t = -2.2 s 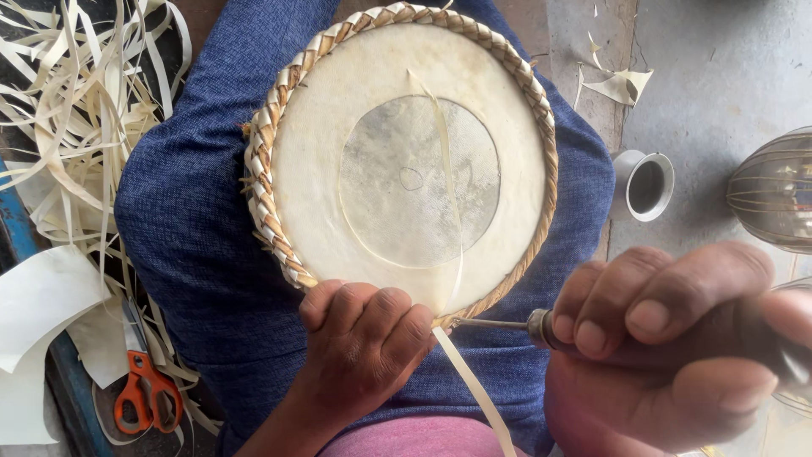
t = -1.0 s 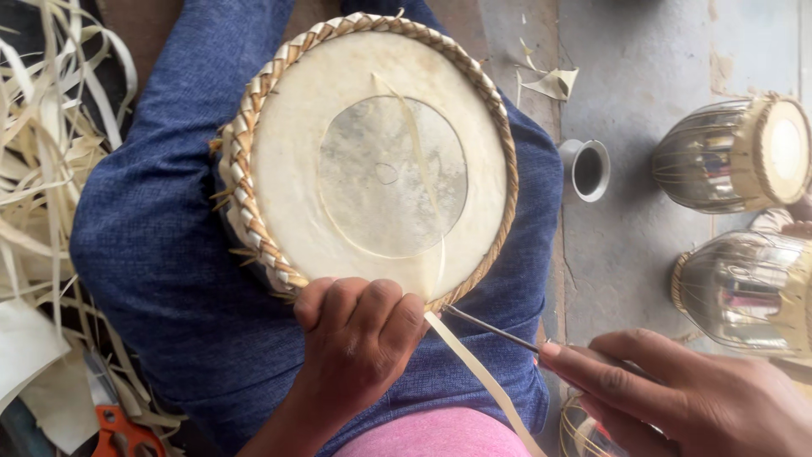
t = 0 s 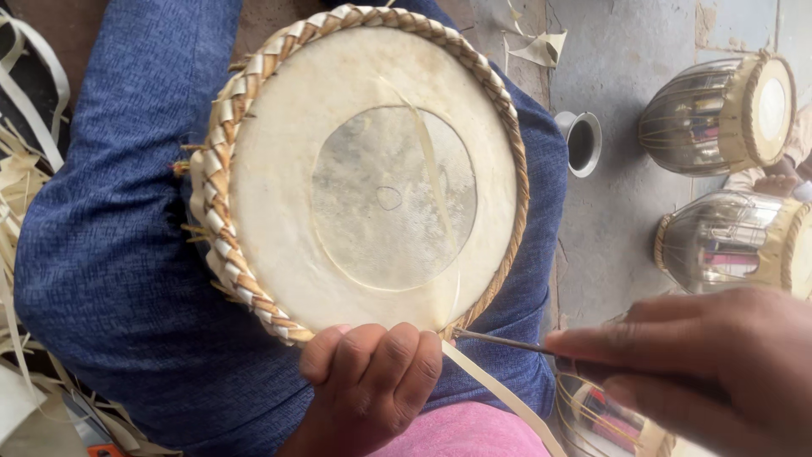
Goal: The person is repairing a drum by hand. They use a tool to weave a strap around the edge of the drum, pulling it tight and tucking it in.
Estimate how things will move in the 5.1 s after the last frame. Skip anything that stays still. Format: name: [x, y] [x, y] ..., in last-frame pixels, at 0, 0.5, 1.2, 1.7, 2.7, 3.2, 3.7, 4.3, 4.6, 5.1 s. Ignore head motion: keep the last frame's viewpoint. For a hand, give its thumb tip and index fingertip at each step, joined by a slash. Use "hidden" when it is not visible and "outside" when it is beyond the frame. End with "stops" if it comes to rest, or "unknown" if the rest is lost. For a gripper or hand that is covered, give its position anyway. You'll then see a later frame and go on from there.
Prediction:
tabla drum with braided rim: [363, 178] [360, 179] [358, 171] [414, 189] [383, 202] [379, 200] [375, 202] [370, 212] stops
wooden-handled awl: [561, 354] [559, 364] [473, 368] [440, 348] [459, 390] [456, 403] [454, 404] [439, 402] [440, 407] [445, 414]
cream rawhide strap: [439, 190] [439, 190] [439, 190] [439, 190] [425, 268] [388, 287] [370, 248] [383, 250] stops
left hand: [424, 345]/[431, 335] [425, 343]/[429, 331] [431, 331]/[421, 331] [448, 346]/[449, 323] [461, 358]/[443, 312] [455, 339]/[441, 322] [395, 338]/[375, 343] [394, 333]/[375, 333] [408, 332]/[385, 337] [418, 339]/[396, 342]
right hand: [624, 388]/[568, 345] [599, 404]/[557, 357] [496, 392]/[474, 354] [471, 366]/[424, 330] [510, 332]/[508, 314] [490, 344]/[478, 277] [423, 447]/[413, 366] [418, 427]/[393, 389] [415, 427]/[390, 391] [409, 418]/[392, 346]

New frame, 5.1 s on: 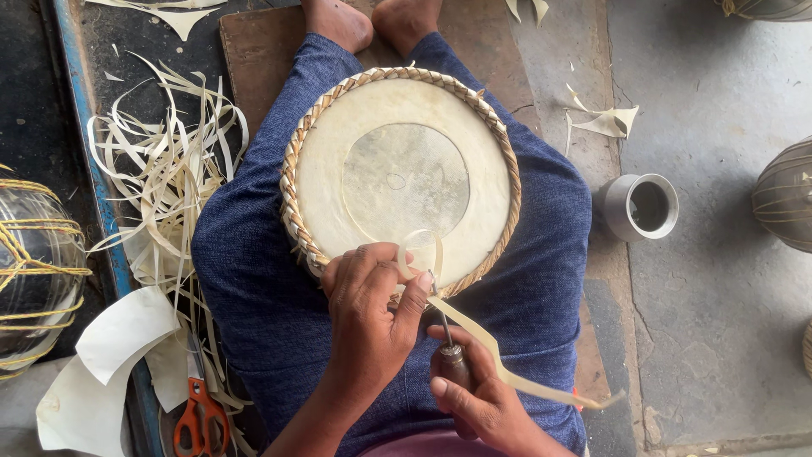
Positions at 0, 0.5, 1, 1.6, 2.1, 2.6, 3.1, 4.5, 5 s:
tabla drum with braided rim: [401, 185] [401, 187] [401, 181] [403, 182] [410, 186] [409, 186] [402, 174] [424, 169] [424, 176]
wooden-handled awl: [450, 354] [468, 359] [504, 407] [527, 337] [527, 337] [527, 337] [527, 337] hidden [547, 331]
cream rawhide strap: [421, 236] [437, 251] [441, 259] [434, 266] [442, 279] [440, 275] [536, 343] hidden hidden
left hand: [429, 279]/[415, 281] [428, 286]/[416, 284] [432, 292]/[423, 290] [442, 296]/[426, 294] [442, 304]/[430, 302] [438, 301]/[425, 298] [436, 286]/[420, 287] [448, 185]/[429, 187] [448, 167]/[429, 165]
right hand: [436, 384]/[435, 331] [469, 393]/[445, 354] [509, 451]/[489, 417] [455, 317]/[457, 299] [453, 324]/[460, 313] [472, 320]/[459, 340] [602, 381]/[598, 398] [498, 325]/[479, 318] [530, 351]/[502, 312]

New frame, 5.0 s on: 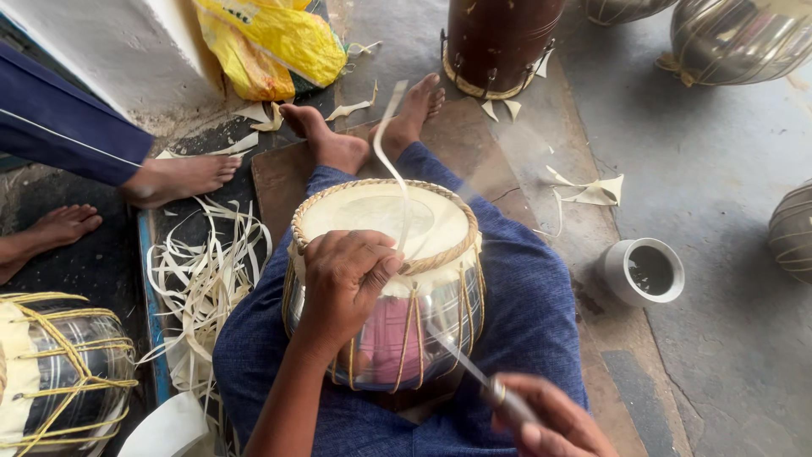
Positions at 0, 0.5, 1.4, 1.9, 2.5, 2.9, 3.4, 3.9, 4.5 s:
tabla drum with braided rim: [386, 269] [377, 268] [369, 266] [367, 265] [375, 265] [380, 266] [380, 271] [372, 265] [378, 270]
wooden-handled awl: [497, 392] [457, 342] [436, 329] [437, 330] [433, 359] hidden hidden hidden hidden
cream rawhide strap: [381, 150] [381, 150] [381, 150] [381, 150] [425, 291] [447, 364] [440, 372] [432, 347] [431, 343]
left hand: [401, 259]/[392, 260] [425, 296]/[393, 258] [424, 282]/[388, 259] [415, 278]/[384, 260] [417, 306]/[397, 288] [424, 344]/[426, 336] [427, 350]/[426, 337] [405, 321]/[398, 309] [462, 373]/[452, 369]
right hand: [534, 425]/[508, 388] [486, 379]/[482, 329] [465, 369]/[467, 325] [464, 366]/[459, 326] [435, 392]/[438, 341] [468, 363]/[457, 348] [460, 377]/[460, 380] [498, 381]/[479, 378] [469, 386]/[456, 356]

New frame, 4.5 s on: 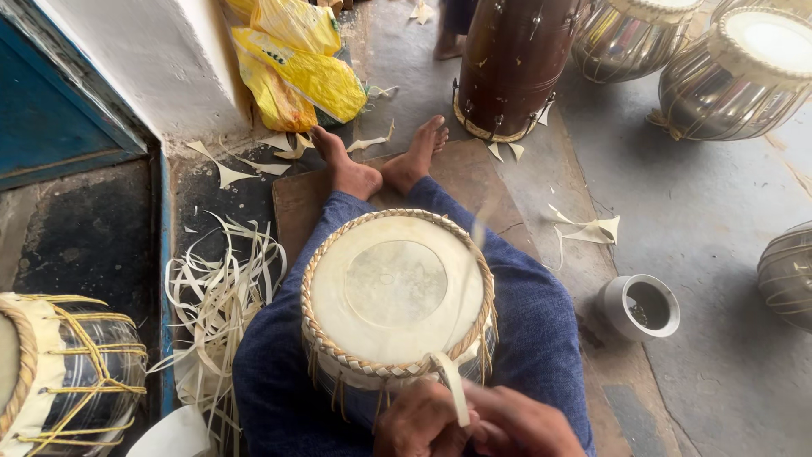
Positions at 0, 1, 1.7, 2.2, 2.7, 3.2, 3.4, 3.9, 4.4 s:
tabla drum with braided rim: [398, 305] [384, 300] [381, 295] [377, 275] [374, 316] [386, 305] [384, 303] [383, 295] [395, 295]
wooden-handled awl: hidden [448, 398] [448, 408] [466, 399] outside outside outside outside [488, 382]
cream rawhide strap: [453, 381] [392, 333] [410, 303] [430, 297] [416, 369] [434, 391] [452, 409] [431, 357] [431, 357]
left hand: [475, 413]/[466, 408] [405, 370]/[401, 361] [418, 342]/[417, 338] [428, 348]/[425, 332] [411, 358]/[412, 346] [426, 371]/[414, 350] [425, 377]/[418, 361] [410, 356]/[403, 341] [429, 339]/[394, 296]
right hand: [479, 427]/[467, 395] [475, 418]/[466, 378] [458, 449]/[431, 407] [465, 448]/[454, 393] outside [441, 430]/[461, 427] outside outside [507, 429]/[503, 366]

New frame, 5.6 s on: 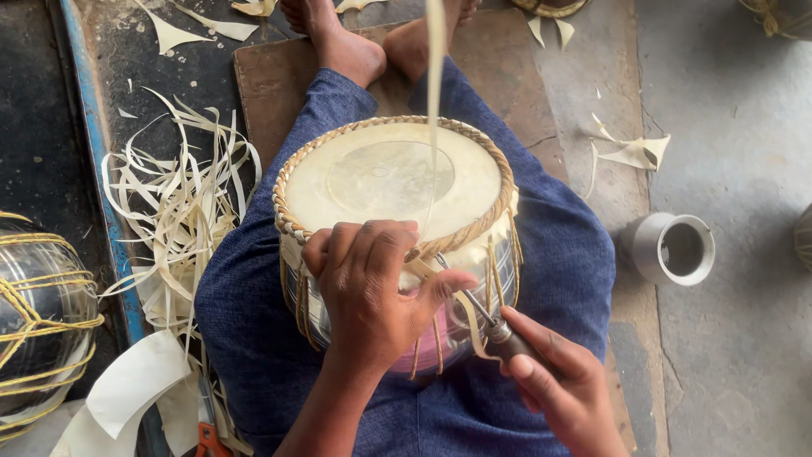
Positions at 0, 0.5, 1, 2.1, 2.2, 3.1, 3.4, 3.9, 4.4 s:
tabla drum with braided rim: [397, 228] [400, 229] [411, 235] [430, 240] [427, 237] [401, 255] [412, 246] [412, 246] [397, 243]
wooden-handled awl: [499, 333] [482, 330] [479, 319] [473, 359] [474, 360] [472, 406] stops
cream rawhide strap: [434, 102] [434, 102] [434, 102] [434, 102] [434, 102] [493, 367] [431, 314] [445, 334] [408, 278]
left hand: [473, 278]/[416, 239] [465, 270]/[410, 236] [463, 274]/[410, 242] [473, 331]/[451, 309] [468, 329]/[459, 316] [435, 336]/[424, 328] [492, 423]/[471, 389] [490, 389]/[484, 373] [427, 325]/[426, 315]
right hand: [511, 364]/[508, 311] [502, 354]/[477, 314] [480, 355]/[474, 306] [461, 384]/[482, 341] [461, 392]/[475, 340] [561, 442]/[551, 433] [495, 408]/[488, 395] [498, 380]/[489, 358] [503, 348]/[502, 305]

